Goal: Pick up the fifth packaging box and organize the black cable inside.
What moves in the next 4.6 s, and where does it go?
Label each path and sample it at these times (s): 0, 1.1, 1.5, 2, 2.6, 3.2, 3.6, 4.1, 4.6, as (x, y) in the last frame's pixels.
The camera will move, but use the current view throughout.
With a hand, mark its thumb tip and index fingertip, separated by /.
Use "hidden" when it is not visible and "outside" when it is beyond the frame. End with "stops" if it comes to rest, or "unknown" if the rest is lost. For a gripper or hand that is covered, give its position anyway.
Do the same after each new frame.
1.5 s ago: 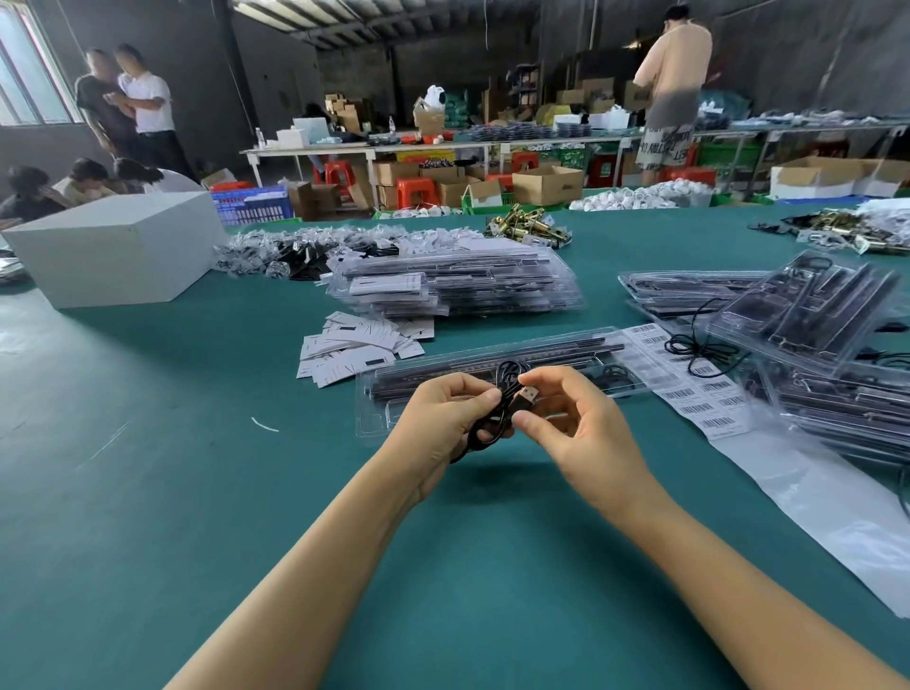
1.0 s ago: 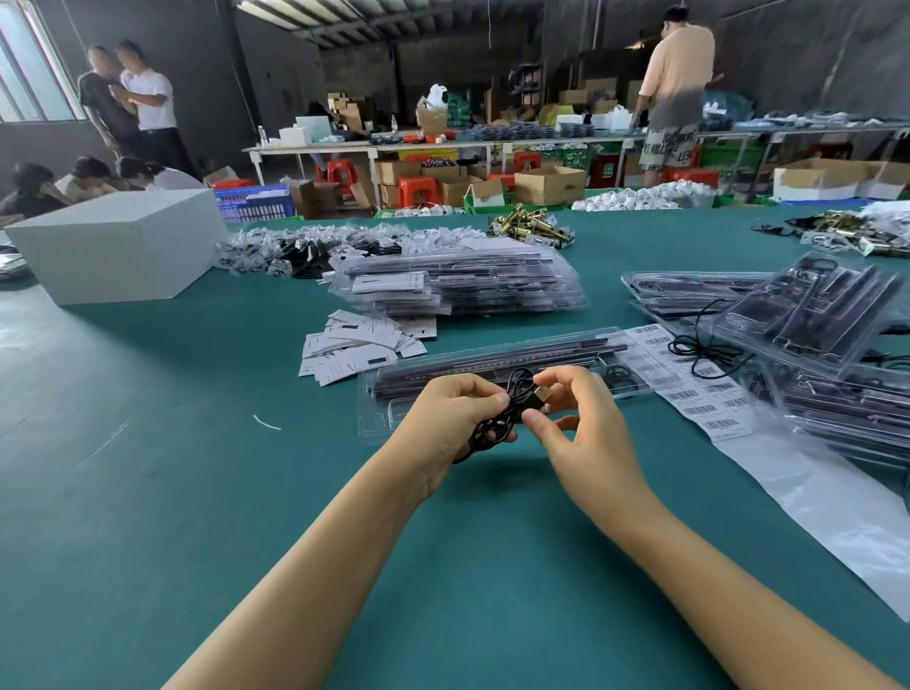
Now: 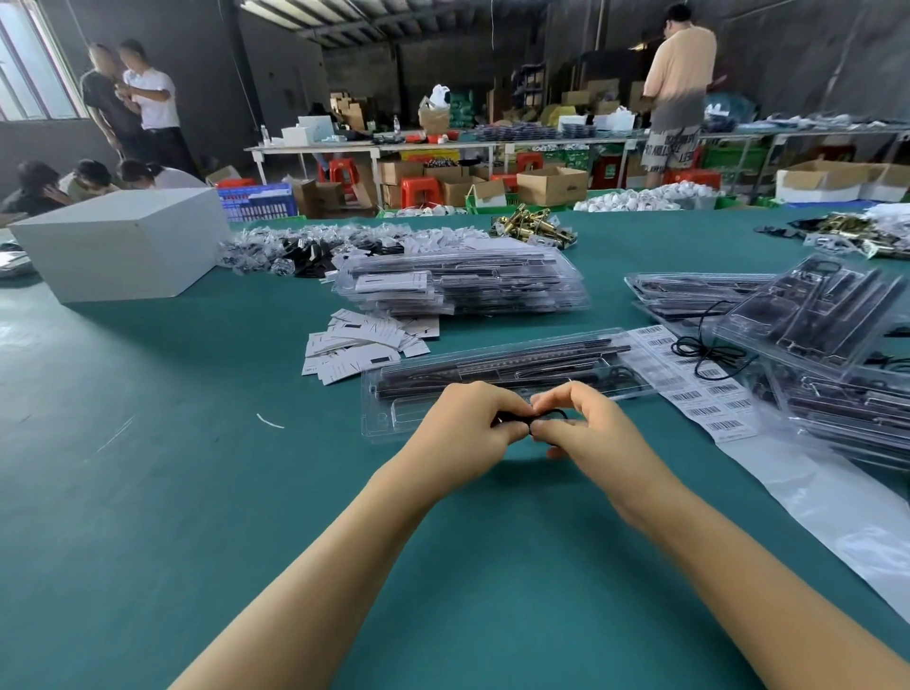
left hand: (524, 423)/(538, 417) (526, 397)/(524, 390) (491, 377)/(502, 377) (497, 395)/(520, 383) (519, 406)/(534, 366) (520, 411)/(532, 379) (520, 419)/(515, 406) (461, 397)/(463, 402) (433, 435)/(428, 445)
right hand: (531, 423)/(530, 411) (523, 429)/(522, 424) (534, 412)/(533, 421) (538, 408)/(525, 413) (532, 407)/(525, 408) (536, 413)/(515, 399) (513, 429)/(494, 411) (511, 417)/(501, 399) (524, 407)/(515, 397)

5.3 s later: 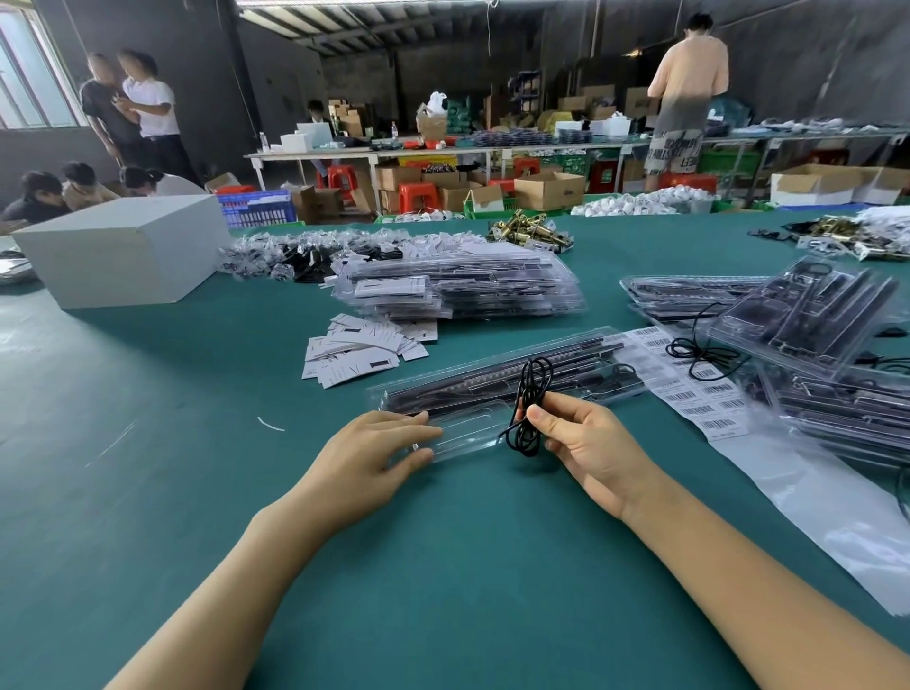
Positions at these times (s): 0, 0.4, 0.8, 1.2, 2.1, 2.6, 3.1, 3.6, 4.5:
coiled black USB cable: (529, 405) (528, 404) (523, 405) (525, 405) (528, 404) (526, 395) (439, 432) (454, 437) (452, 441)
left hand: (427, 449)/(443, 429) (428, 447)/(424, 423) (406, 448)/(411, 444) (404, 458)/(415, 452) (368, 471)/(403, 465) (422, 391)/(418, 396) (424, 381)/(419, 394) (423, 388)/(416, 398) (425, 409)/(419, 404)
right hand: (525, 410)/(513, 400) (523, 409)/(510, 399) (520, 409)/(506, 406) (521, 410)/(509, 405) (524, 411)/(512, 405) (524, 399)/(511, 387) (482, 421)/(465, 426) (507, 441)/(500, 449) (499, 462)/(463, 418)

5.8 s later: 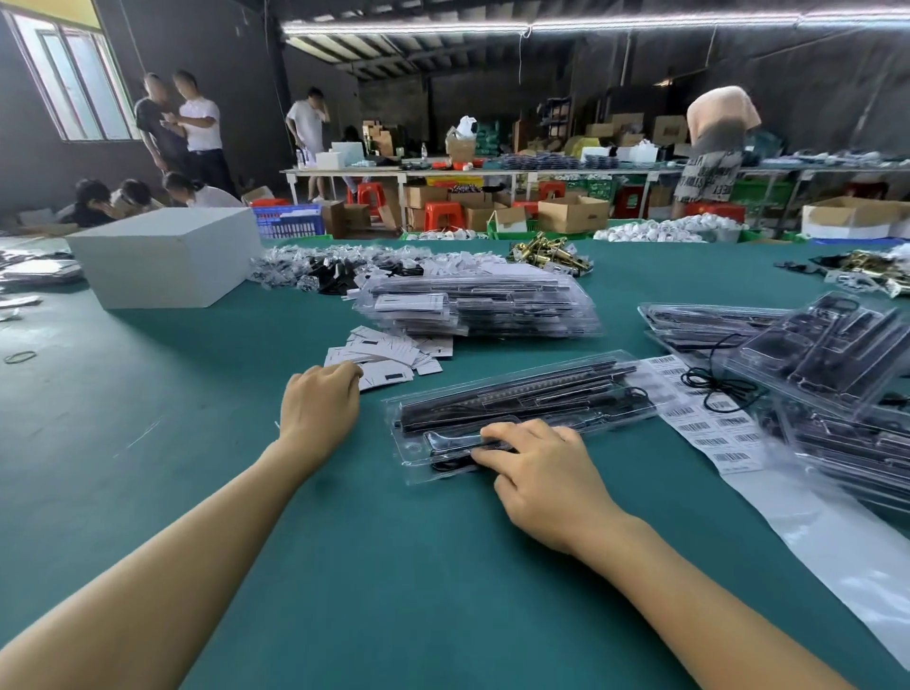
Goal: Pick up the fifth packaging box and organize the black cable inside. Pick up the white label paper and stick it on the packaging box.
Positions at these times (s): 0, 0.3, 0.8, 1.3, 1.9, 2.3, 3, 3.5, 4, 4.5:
coiled black USB cable: (464, 460) (469, 458) (472, 458) (471, 458) (469, 459) (473, 458) (485, 446) (481, 442) (488, 422) (479, 426)
clear plastic blister packaging box: (520, 410) (521, 410) (522, 408) (523, 408) (524, 409) (524, 407) (521, 406) (520, 405) (548, 398) (549, 400)
white label card: (380, 374) (385, 373) (387, 376) (386, 370) (375, 377) (389, 351) (515, 460) (504, 472) (461, 449) (448, 457)
left hand: (347, 378)/(353, 378) (367, 382)/(366, 382) (345, 385)/(351, 390) (339, 381)/(353, 372) (368, 390)/(358, 384) (369, 358)/(368, 367) (464, 480)/(485, 475) (424, 504)/(465, 495) (416, 444)/(441, 430) (419, 443)/(404, 449)
right hand: (490, 465)/(463, 443) (493, 465)/(464, 446) (496, 470)/(467, 446) (504, 473)/(467, 447) (501, 472)/(465, 445) (501, 474)/(466, 446) (509, 477)/(470, 454) (504, 467)/(463, 446) (513, 463)/(497, 449) (509, 462)/(485, 437)

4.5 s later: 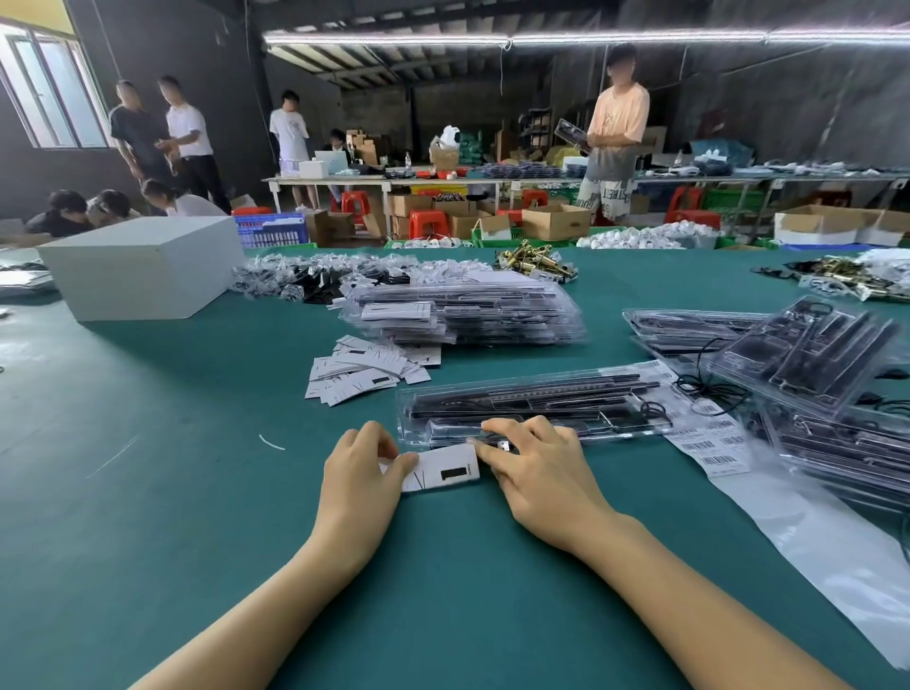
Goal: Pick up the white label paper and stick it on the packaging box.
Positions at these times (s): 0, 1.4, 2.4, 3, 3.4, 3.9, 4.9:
white label card: (438, 468) (434, 413) (453, 449) (481, 457) (475, 446) (467, 436) (467, 434)
left hand: (408, 454)/(393, 460) (402, 440)/(393, 468) (416, 442)/(421, 439) (433, 457)/(438, 472) (426, 440)/(438, 462) (466, 472)/(466, 432) (473, 485)/(474, 431)
right hand: (500, 471)/(474, 446) (510, 452)/(464, 439) (497, 446)/(497, 445) (489, 417)/(495, 419) (490, 418)/(496, 421) (489, 421)/(496, 424) (497, 441)/(497, 422)

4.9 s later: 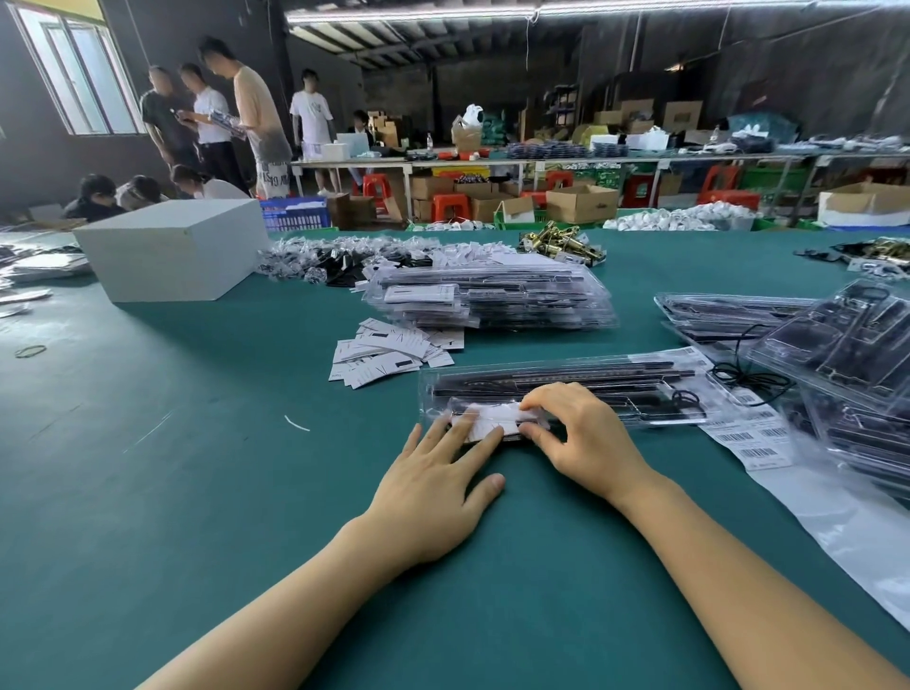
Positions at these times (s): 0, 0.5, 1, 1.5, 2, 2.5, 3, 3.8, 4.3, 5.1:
coiled black USB cable: (503, 435) (503, 435) (503, 435) (503, 435) (503, 435) (490, 422) (478, 410) (477, 409) (479, 408) hidden
clear plastic blister packaging box: (567, 390) (572, 391) (572, 393) (574, 394) (577, 393) (573, 385) (571, 377) (564, 375) (566, 377) (535, 371)
white label card: (492, 420) (489, 415) (488, 416) (488, 419) (490, 421) (499, 431) (492, 427) (490, 425) (491, 424) (520, 390)
left hand: (499, 471)/(499, 417) (493, 469)/(490, 415) (493, 464)/(475, 410) (419, 416)/(420, 413) (433, 395)/(430, 410) (458, 422)/(445, 411) (428, 423)/(424, 405) (426, 419)/(422, 405) (425, 415)/(420, 408) (438, 370)/(429, 387)
right hand: (524, 427)/(524, 408) (522, 424)/(525, 408) (522, 429)/(514, 411) (513, 441)/(511, 419) (519, 438)/(513, 422) (538, 461)/(524, 435) (564, 438)/(553, 422) (617, 417)/(599, 415) (610, 419)/(593, 419) (591, 415)/(602, 382)

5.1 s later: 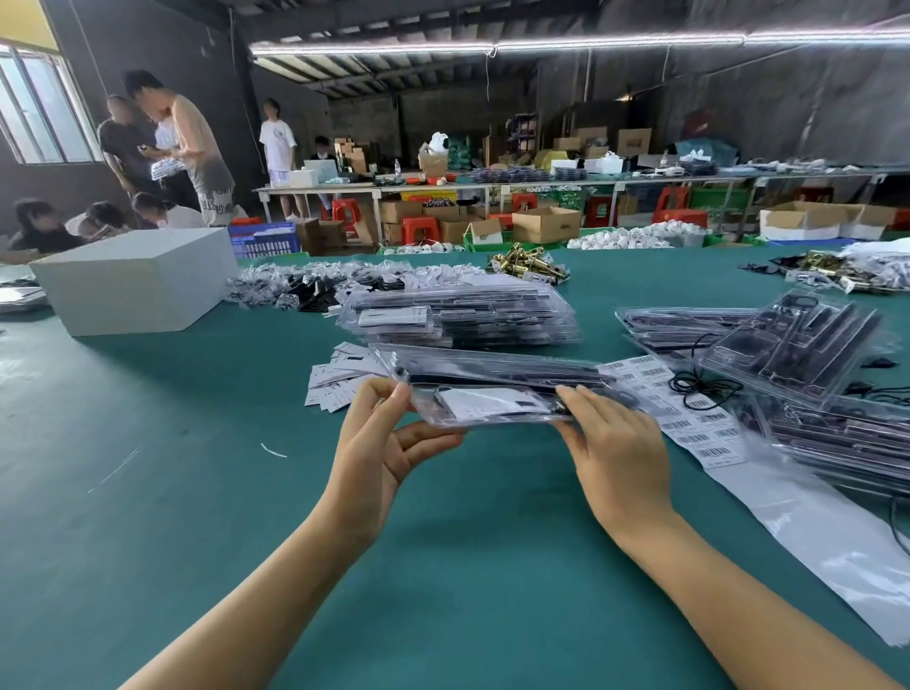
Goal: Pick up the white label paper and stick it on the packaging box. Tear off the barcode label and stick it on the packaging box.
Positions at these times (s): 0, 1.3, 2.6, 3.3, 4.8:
coiled black USB cable: hidden (671, 396) (598, 448) (592, 452) (582, 447)
clear plastic blister packaging box: (505, 386) (557, 373) (501, 437) stops
white label card: (492, 404) (665, 386) (578, 452) (576, 457) (570, 455)
long barcode label sheet: (755, 472) (755, 472) (755, 472) (755, 472) (770, 490)
left hand: (413, 389)/(405, 405) (415, 425)/(406, 406) (368, 426)/(363, 420) (371, 428)/(343, 445) (398, 444)/(401, 421)
right hand: (560, 425)/(568, 393) (564, 413)/(556, 398) (636, 416)/(649, 435) (630, 436)/(607, 405) (704, 443)/(690, 429)

